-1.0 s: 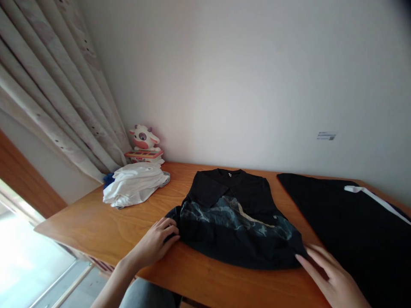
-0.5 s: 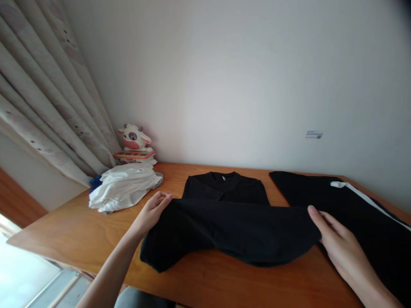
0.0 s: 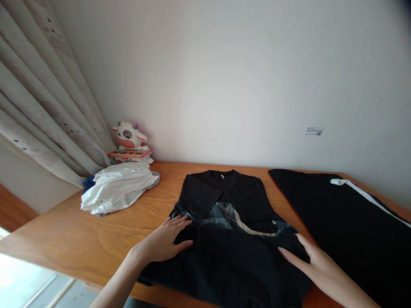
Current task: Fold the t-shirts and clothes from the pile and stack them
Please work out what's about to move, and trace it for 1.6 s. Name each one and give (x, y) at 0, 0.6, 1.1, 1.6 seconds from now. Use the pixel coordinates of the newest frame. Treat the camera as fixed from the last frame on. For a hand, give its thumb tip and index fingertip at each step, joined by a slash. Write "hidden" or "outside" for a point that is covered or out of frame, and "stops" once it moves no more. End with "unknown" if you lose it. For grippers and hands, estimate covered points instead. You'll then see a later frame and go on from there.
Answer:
black t-shirt with graphic print: (226, 234) (223, 223) (228, 237) (230, 211)
left hand: (191, 240)/(193, 221) (178, 225)/(163, 231) (155, 230)/(160, 236) (155, 200)/(155, 200)
right hand: (285, 246)/(286, 235) (279, 232)/(280, 237) (322, 240)/(309, 231) unknown

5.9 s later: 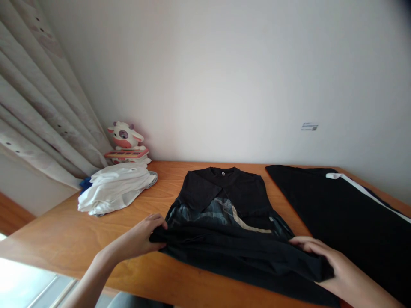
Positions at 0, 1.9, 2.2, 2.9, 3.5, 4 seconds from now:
black t-shirt with graphic print: (231, 229) (237, 227) (238, 232) (231, 241) stops
left hand: (159, 246)/(167, 230) (158, 234)/(147, 246) (155, 249)/(138, 256) (157, 206)/(149, 214) (168, 189)/(164, 191) (179, 192)/(172, 188)

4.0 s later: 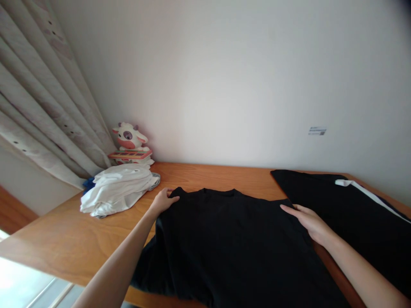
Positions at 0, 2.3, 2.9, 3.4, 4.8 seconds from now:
black t-shirt with graphic print: (232, 248) (234, 229) (234, 229) (231, 230) (235, 255)
left hand: (181, 196)/(174, 191) (162, 228)/(160, 222) (197, 243)/(194, 215) (205, 196)/(202, 195) (226, 204)/(226, 210)
right hand: (280, 206)/(282, 207) (303, 241)/(310, 222) (251, 213)/(254, 203) (261, 189)/(266, 191) (232, 207)/(230, 208)

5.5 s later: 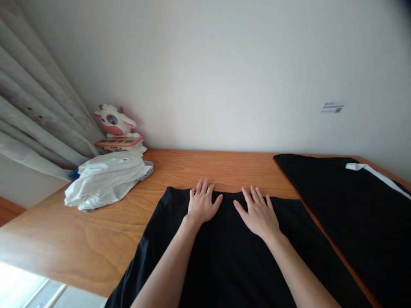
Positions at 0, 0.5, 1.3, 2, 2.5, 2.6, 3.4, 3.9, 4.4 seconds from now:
left hand: (220, 195)/(213, 185) (185, 173)/(185, 178) (170, 176)/(175, 177) (194, 173)/(193, 187) (214, 198)/(206, 204) (213, 197)/(205, 204) (188, 195)/(181, 199) (183, 195)/(178, 192) (185, 188)/(183, 187)
right hand: (237, 202)/(245, 188) (253, 194)/(253, 189) (310, 185)/(309, 199) (305, 182)/(303, 197) (246, 202)/(261, 211) (244, 203)/(258, 212) (266, 203)/(272, 205) (270, 204)/(273, 205) (270, 205)/(274, 205)

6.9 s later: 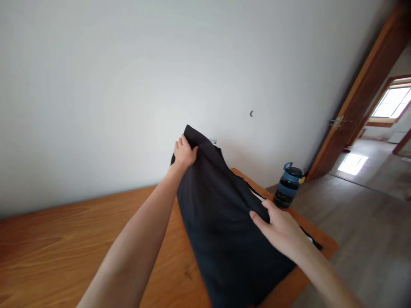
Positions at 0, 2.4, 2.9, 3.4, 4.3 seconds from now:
black t-shirt with graphic print: (226, 229) hidden hidden (168, 236) (168, 236)
left hand: (195, 147)/(186, 136) outside outside outside (39, 268)/(42, 279)

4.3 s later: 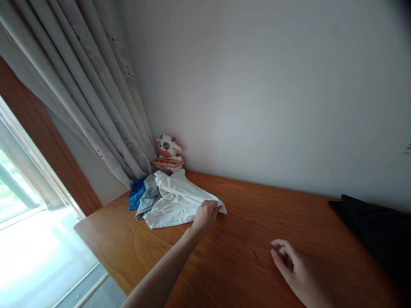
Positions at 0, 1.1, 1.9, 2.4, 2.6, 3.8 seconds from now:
white t-shirt with graphic print: (180, 202) (270, 240) (291, 259) (278, 240) (269, 237) (255, 232)
left hand: (219, 206)/(218, 213) (232, 225)/(237, 222) (263, 261)/(256, 236) (223, 205)/(223, 206) (215, 201)/(211, 197) (216, 203)/(215, 204)
right hand: (272, 251)/(272, 247) (287, 266)/(287, 236) (332, 237)/(294, 233) (314, 239)/(317, 238) (314, 241)/(341, 235) (326, 241)/(326, 239)

